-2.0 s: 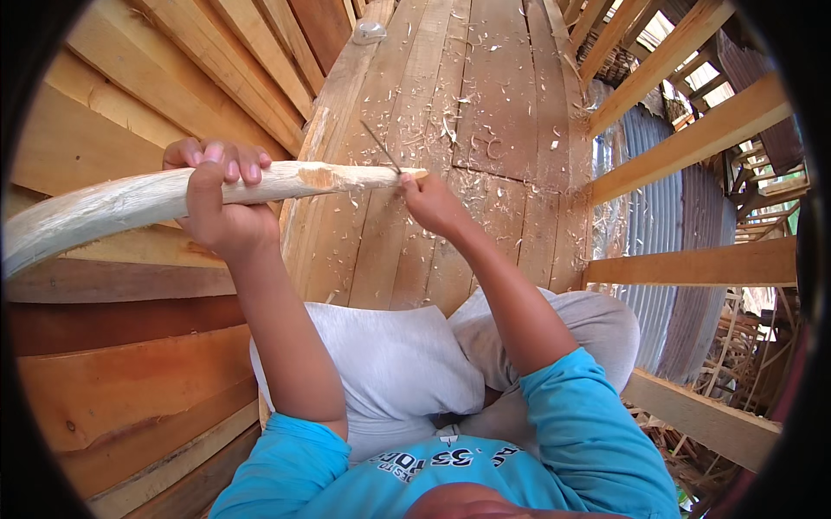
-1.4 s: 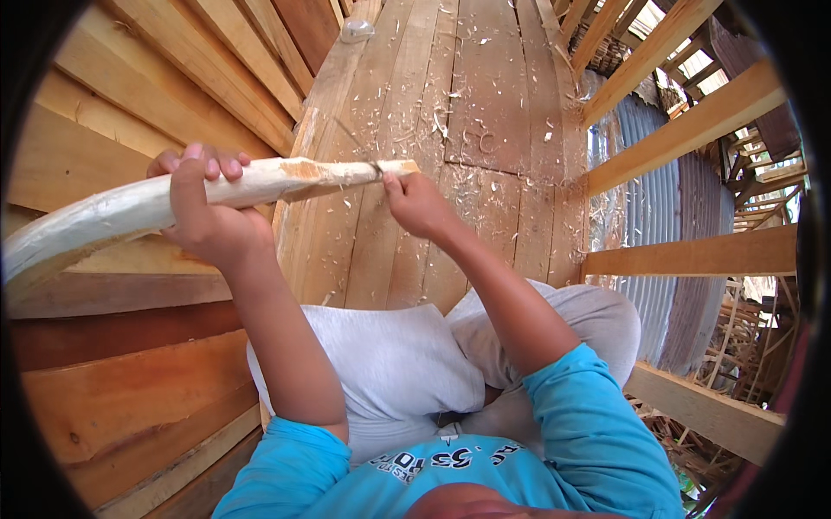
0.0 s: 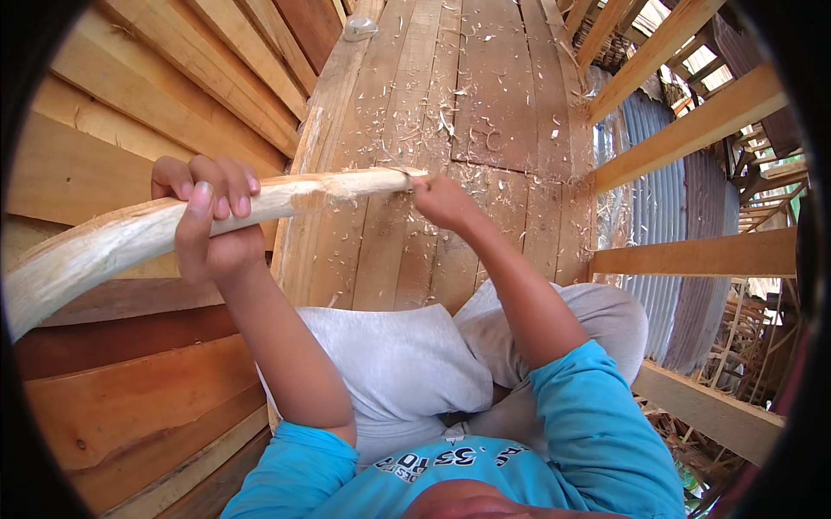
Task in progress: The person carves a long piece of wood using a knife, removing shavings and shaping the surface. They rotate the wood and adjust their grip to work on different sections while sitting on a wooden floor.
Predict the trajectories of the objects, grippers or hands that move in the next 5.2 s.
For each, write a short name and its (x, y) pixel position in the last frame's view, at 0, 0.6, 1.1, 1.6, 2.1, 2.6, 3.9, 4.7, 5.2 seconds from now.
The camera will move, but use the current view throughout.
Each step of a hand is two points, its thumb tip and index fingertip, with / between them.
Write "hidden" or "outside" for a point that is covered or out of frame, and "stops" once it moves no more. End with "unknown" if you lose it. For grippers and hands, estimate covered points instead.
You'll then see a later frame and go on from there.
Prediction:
long carved piece of wood: (188, 217) (181, 230) (177, 232) (168, 163) (314, 22) (358, 17) (354, 15) outside outside
carving knife: (405, 173) (356, 171) (349, 185) (390, 156) (406, 125) (427, 100) (418, 134) (436, 139) (439, 151)
left hand: (202, 202)/(187, 196) (216, 234)/(200, 194) (222, 187)/(216, 192) (302, 179)/(277, 161) (393, 81)/(371, 65) (421, 38)/(408, 28) (419, 38)/(410, 26) (463, 39)/(452, 20) (464, 54)/(453, 30)
right hand: (419, 182)/(434, 210) (380, 189)/(398, 213) (377, 189)/(392, 210) (402, 180)/(408, 205) (415, 151)/(415, 177) (430, 131)/(425, 156) (442, 147)/(453, 157) (446, 148)/(441, 157) (434, 130)/(458, 168)

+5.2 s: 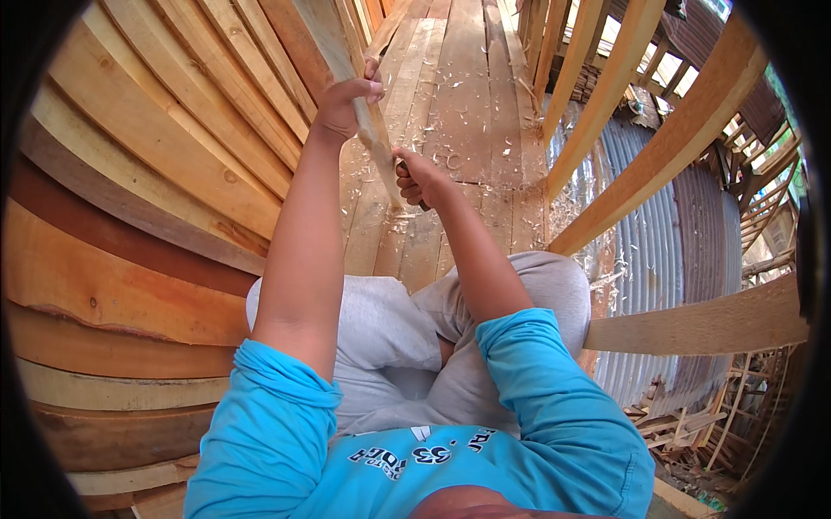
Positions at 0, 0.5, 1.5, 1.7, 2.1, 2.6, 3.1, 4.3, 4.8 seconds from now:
long carved piece of wood: (347, 62) (354, 59) (285, 82) (242, 112) (227, 156) (231, 166) (234, 166) (232, 157) (320, 151)
carving knife: (397, 161) (411, 145) (414, 158) (405, 156) (389, 184) (384, 191) (376, 182) (366, 181) (366, 168)
left hand: (374, 86)/(371, 75) (377, 84)/(373, 73) (321, 104)/(314, 96) (287, 127)/(279, 120) (259, 156)/(252, 153) (252, 168)/(244, 161) (252, 167)/(242, 164) (260, 146)/(259, 136) (251, 392)/(250, 376)
right hand: (394, 147)/(411, 172) (413, 141)/(430, 168) (411, 170)/(415, 173) (408, 167)/(414, 172) (402, 185)/(406, 201) (396, 179)/(403, 201) (384, 178)/(392, 197) (352, 195)/(368, 179) (356, 186)/(370, 177)

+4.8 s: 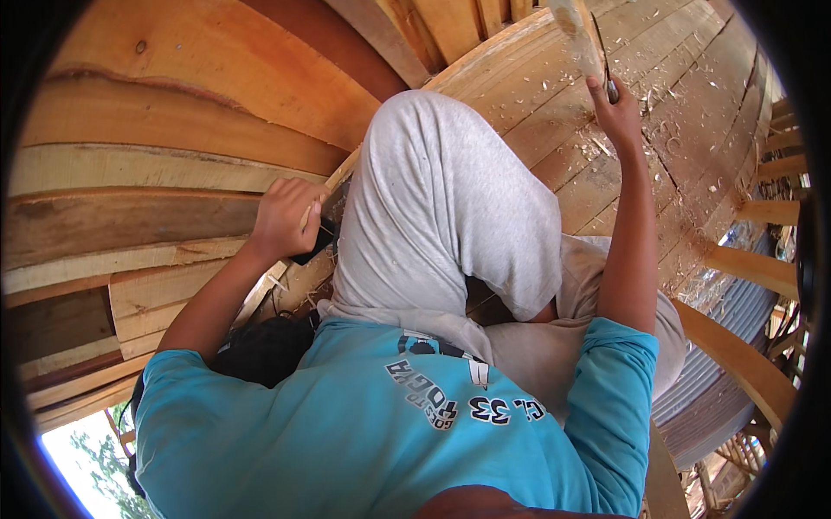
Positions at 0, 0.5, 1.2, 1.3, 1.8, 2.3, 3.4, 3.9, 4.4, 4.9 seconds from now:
long carved piece of wood: (569, 13) (575, 10) (576, 12) (576, 14) (583, 11) (580, 7) outside outside outside outside
carving knife: (606, 71) (609, 69) (610, 70) (609, 70) (615, 71) (613, 72) (650, 115) (643, 125) (590, 114) (577, 103)
left hand: (314, 207)/(325, 188) (297, 279)/(313, 247) (298, 281)/(311, 243) (296, 281)/(309, 244) (297, 274)/(306, 236) (455, 94)/(390, 30) (606, 19)/outside (590, 15)/outside (581, 9)/outside outside
right hand: (586, 78)/(599, 80) (591, 80)/(603, 81) (591, 79)/(604, 79) (590, 79)/(603, 80) (595, 80)/(611, 81) (596, 82)/(610, 83) (648, 133)/(635, 152) (634, 140)/(636, 146) (590, 124)/(594, 124) (584, 117)/(573, 139)

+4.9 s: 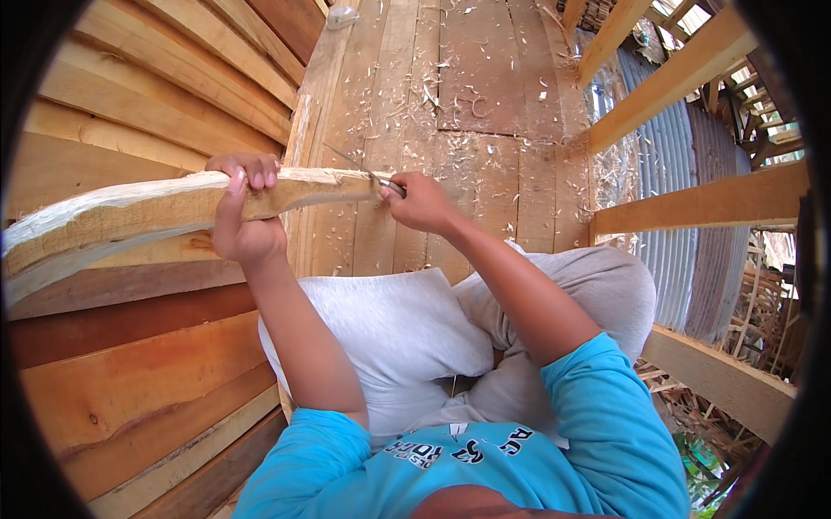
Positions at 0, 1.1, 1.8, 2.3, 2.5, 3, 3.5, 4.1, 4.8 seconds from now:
long carved piece of wood: (201, 201) (216, 211) (208, 213) (207, 219) (208, 221) (209, 221) (208, 222) (217, 215) (195, 214)
carving knife: (374, 176) (386, 171) (389, 175) (390, 176) (372, 168) (380, 174) (389, 180) (388, 179) (396, 172)
left hand: (236, 182)/(239, 173) (266, 190)/(265, 179) (256, 194)/(252, 185) (252, 202)/(249, 194) (250, 202)/(248, 194) (252, 204)/(251, 195) (253, 204)/(251, 194) (268, 194)/(263, 185) (246, 196)/(242, 188)
right hand: (387, 185)/(399, 203) (405, 157)/(408, 186) (406, 165)/(409, 193) (403, 161)/(406, 191) (395, 169)/(398, 187) (395, 169)/(402, 194) (406, 174)/(413, 198) (405, 175)/(409, 190) (413, 184)/(416, 189)

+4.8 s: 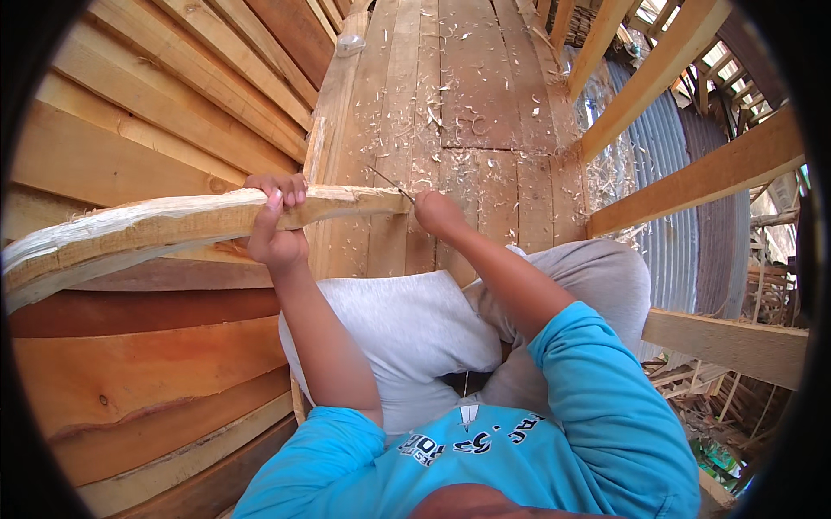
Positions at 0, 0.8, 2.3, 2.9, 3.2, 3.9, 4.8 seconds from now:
carving knife: (400, 191) (390, 192) (403, 195) (394, 195) (401, 196) (405, 185) (410, 158)
right hand: (416, 200)/(419, 205) (409, 187)/(414, 206) (407, 194)/(413, 205) (409, 192)/(413, 198) (417, 187)/(424, 206) (415, 191)/(424, 199) (400, 193)/(420, 211)

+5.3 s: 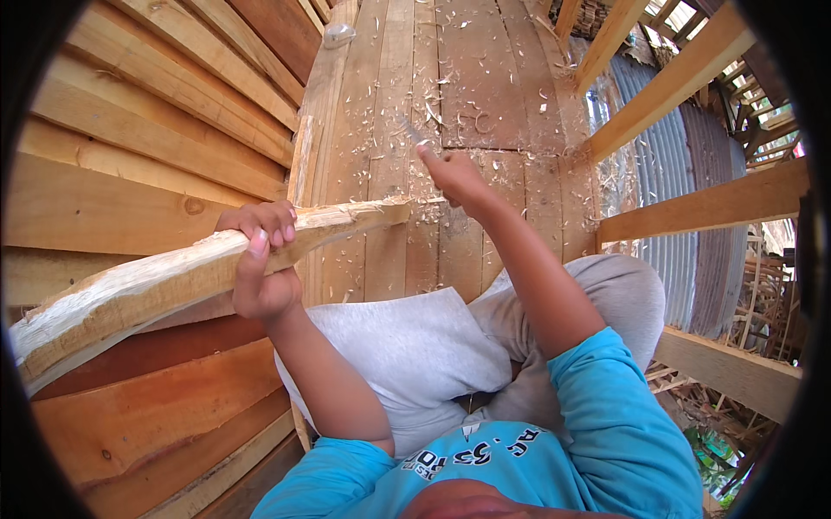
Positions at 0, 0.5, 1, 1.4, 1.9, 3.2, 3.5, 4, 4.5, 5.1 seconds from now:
long carved piece of wood: (212, 265) (210, 261) (212, 262) (212, 262) (212, 259) (195, 236) (190, 278) (195, 264) (188, 207) (192, 282)
carving knife: (418, 139) (401, 167) (477, 104) (447, 133) (464, 133) (376, 195) (365, 180) (403, 195) (399, 177) (378, 200)
left hand: (258, 242)/(256, 232) (260, 236)/(257, 229) (263, 238)/(259, 231) (264, 237)/(259, 229) (266, 233)/(258, 226) (251, 225)/(243, 190) (227, 243)/(234, 244) (247, 225)/(253, 229) (241, 201)/(235, 162) (231, 232)/(210, 248)
right hand: (422, 154)/(438, 174) (419, 179)/(417, 183) (473, 124)/(478, 150) (470, 155)/(465, 144) (480, 165)/(483, 150) (388, 189)/(391, 219) (394, 174)/(402, 201) (416, 179)/(422, 198) (404, 186)/(409, 202) (394, 197)/(405, 226)

